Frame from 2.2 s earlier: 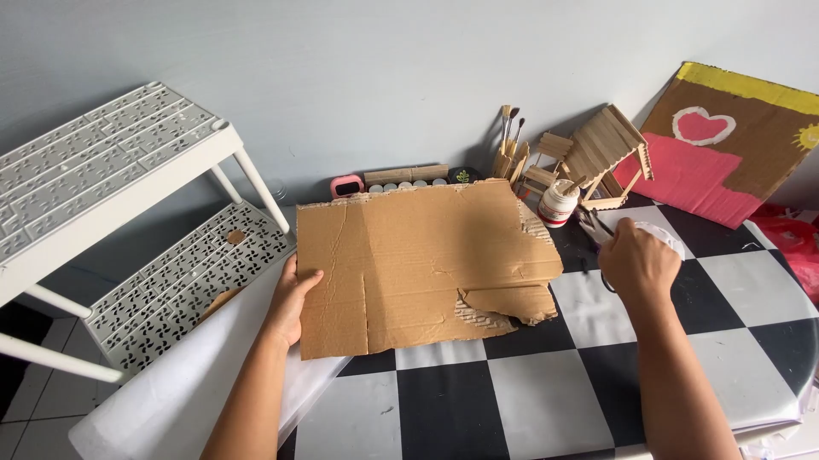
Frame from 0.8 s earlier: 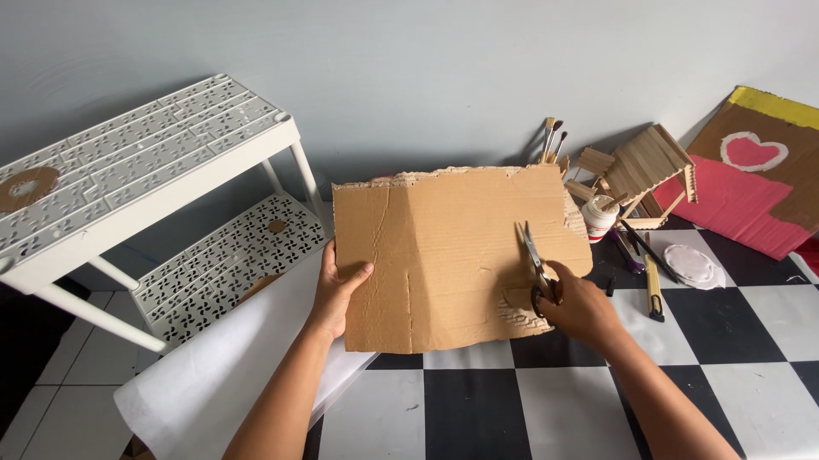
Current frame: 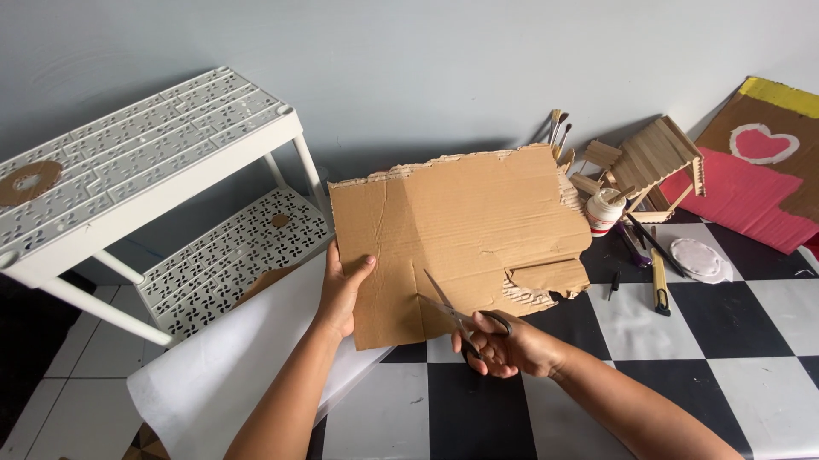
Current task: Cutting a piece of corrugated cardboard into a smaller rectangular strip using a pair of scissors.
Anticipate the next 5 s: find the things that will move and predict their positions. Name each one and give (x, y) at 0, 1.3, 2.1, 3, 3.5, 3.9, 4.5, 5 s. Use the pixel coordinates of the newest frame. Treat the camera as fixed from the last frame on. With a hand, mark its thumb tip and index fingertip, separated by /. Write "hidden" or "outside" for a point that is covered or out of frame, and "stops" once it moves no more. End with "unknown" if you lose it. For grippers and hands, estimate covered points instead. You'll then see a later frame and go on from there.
black-handled scissors: (459, 318) (423, 293) (424, 296) (423, 296) (426, 295) (427, 290) stops
left hand: (373, 256)/(356, 233) (383, 264)/(354, 230) (386, 267)/(369, 244) (391, 266)/(373, 252) (385, 269)/(372, 251) (397, 270)/(376, 252) stops
right hand: (473, 312)/(457, 351) (422, 298)/(428, 322) (423, 320)/(415, 306) (416, 317)/(412, 301) (421, 319)/(410, 307) (415, 309)/(410, 296) (415, 304)/(413, 295) (417, 302)/(415, 298)

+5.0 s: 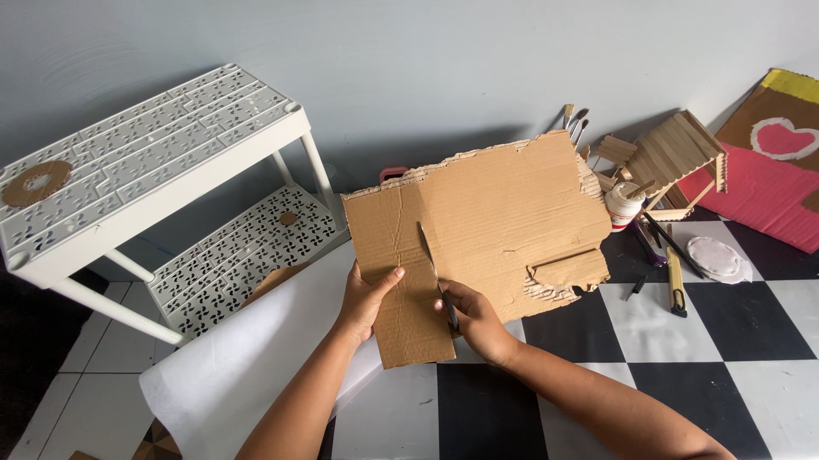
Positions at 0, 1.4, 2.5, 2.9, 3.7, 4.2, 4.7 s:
large torn cardboard sheet: (476, 239) (471, 240) (477, 245) (477, 247) (491, 248) (501, 249) (509, 246)
black-handled scissors: (438, 281) (433, 280) (435, 281) (435, 282) (440, 276) (444, 269) (448, 263)
left hand: (412, 269)/(390, 249) (392, 275)/(391, 256) (395, 292)/(391, 264) (406, 301)/(401, 273) (412, 308)/(410, 278) (420, 314)/(420, 283) (422, 327)/(424, 295)
right hand: (427, 300)/(424, 296) (427, 307)/(422, 297) (431, 304)/(425, 297) (425, 308)/(424, 302) (429, 302)/(426, 294) (439, 292)/(434, 290) (449, 282)/(445, 284)

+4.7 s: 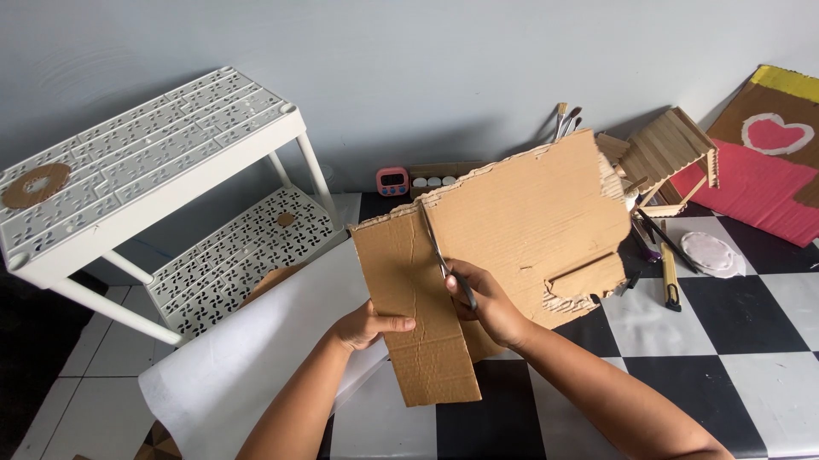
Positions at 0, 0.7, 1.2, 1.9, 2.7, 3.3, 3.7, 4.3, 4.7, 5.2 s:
large torn cardboard sheet: (504, 243) (507, 243) (520, 245) (516, 244) (502, 236) (496, 234) (493, 223) (499, 224) (495, 224) (472, 203)
black-handled scissors: (443, 261) (441, 260) (443, 256) (456, 243) (479, 227) (466, 229) (464, 232) (466, 230) (463, 231) (472, 229)
rectangular cardboard strip: hidden hidden (421, 309) (424, 296) (443, 271) (433, 270) (428, 264) (428, 262) (428, 263) (404, 247)
left hand: (418, 325)/(421, 293) (419, 325)/(423, 290) (423, 325)/(426, 289) (405, 282)/(409, 260) (411, 289)/(404, 246) (413, 288)/(400, 247) (406, 280)/(393, 242) (409, 279)/(402, 237) (409, 284)/(431, 261) (403, 287)/(404, 240)
right hand: (444, 279)/(440, 282) (436, 285)/(435, 281) (439, 278)/(434, 272) (435, 280)/(443, 256) (461, 257)/(471, 237) (459, 261)/(468, 241) (458, 262)/(465, 241) (456, 257)/(466, 235) stops

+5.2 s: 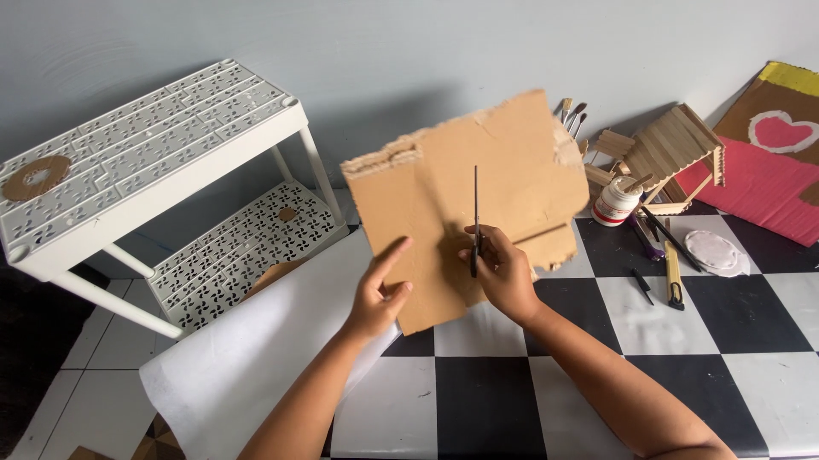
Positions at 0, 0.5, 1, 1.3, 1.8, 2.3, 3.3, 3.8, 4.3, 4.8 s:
large torn cardboard sheet: (476, 202) (449, 178) (424, 137) (409, 131) (448, 159) (451, 161) (464, 174) (460, 173) (473, 181) (474, 181)
black-handled scissors: (476, 227) (491, 276) (481, 313) (485, 307) (476, 307) (473, 305) stops
rectangular cardboard strip: (407, 245) (371, 225) (350, 212) (343, 209) (374, 222) (380, 225) (393, 233) (393, 233) (403, 239) (403, 239)
left hand: (406, 285)/(407, 238) (376, 267)/(365, 222) (368, 260)/(346, 217) (364, 254)/(338, 212) (380, 266)/(362, 226) (386, 267)/(367, 225) (393, 274)/(378, 231) (393, 273)/(379, 233) (407, 276)/(393, 230) (406, 276)/(393, 230)
right hand: (459, 254)/(465, 231) (488, 306)/(483, 294) (487, 332)/(476, 319) (484, 334)/(481, 327) (477, 331)/(471, 325) (475, 329)/(467, 322) (474, 328)/(470, 321) stops

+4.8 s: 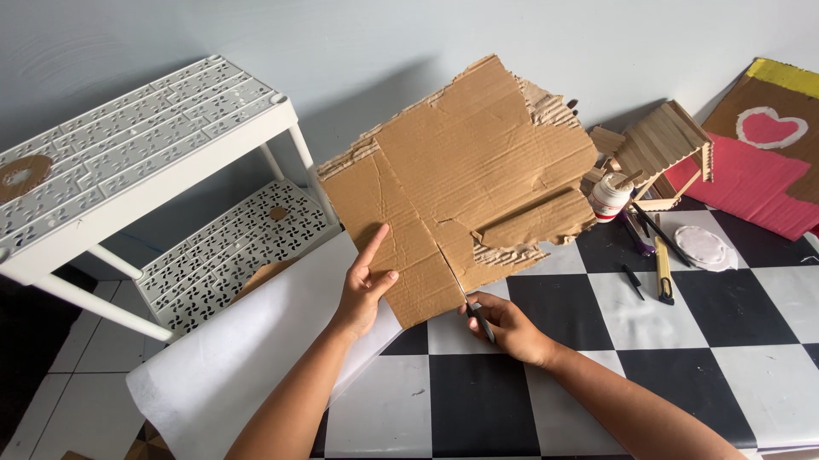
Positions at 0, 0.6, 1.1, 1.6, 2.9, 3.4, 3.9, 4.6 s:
large torn cardboard sheet: (463, 179) (472, 186) (473, 188) (494, 191) (492, 199) (508, 193) (552, 180) (546, 182)
black-handled scissors: (466, 298) (469, 292) (470, 295) (474, 291) (473, 293) (481, 287) (503, 269) (503, 266)
rectangular cardboard strip: (393, 238) (402, 244) (403, 244) (411, 249) (413, 249) (384, 236) (355, 262) (321, 285)
left hand: (397, 275)/(383, 229) (405, 281)/(394, 234) (404, 281)/(393, 234) (409, 290)/(401, 248) (414, 287)/(405, 238) (389, 263)/(339, 229) (332, 249)/(337, 218) (325, 293)/(311, 246)
right hand: (464, 319)/(460, 317) (470, 311)/(470, 316) (467, 316)/(468, 317) (476, 306)/(483, 323) (469, 311)/(482, 326) (474, 301)/(482, 315) (492, 282)/(501, 300) (495, 279)/(503, 294)

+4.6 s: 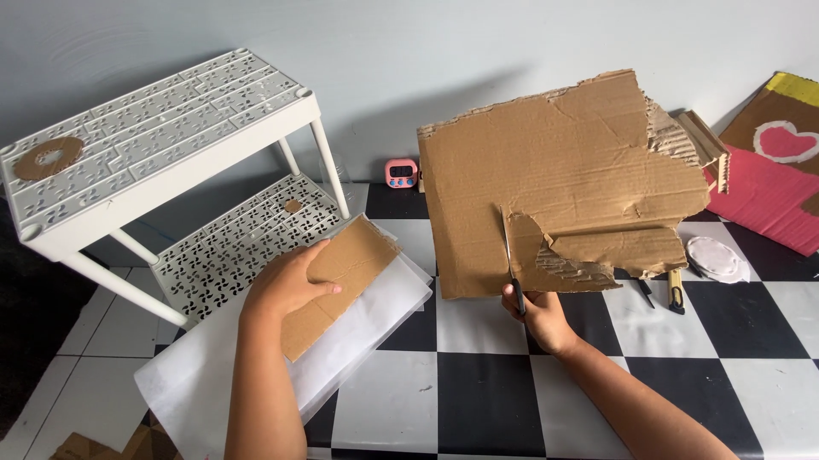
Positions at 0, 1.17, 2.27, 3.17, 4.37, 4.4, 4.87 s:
large torn cardboard sheet: (561, 189) (441, 166) (458, 187) (460, 202) (468, 204) (468, 204) (465, 210)
black-handled scissors: (513, 271) (490, 311) (455, 264) (446, 270) stops
rectangular cardboard strip: (335, 281) (314, 309) stops
left hand: (336, 289)/(324, 242) (396, 217)/(374, 210) (406, 233)/(390, 225) (416, 239)/(394, 237) (420, 246)/(400, 239) stops
right hand: (504, 284)/(513, 299) (504, 320)/(495, 340) (455, 281)/(448, 282) (437, 287)/(424, 271) (441, 290)/(430, 283) stops

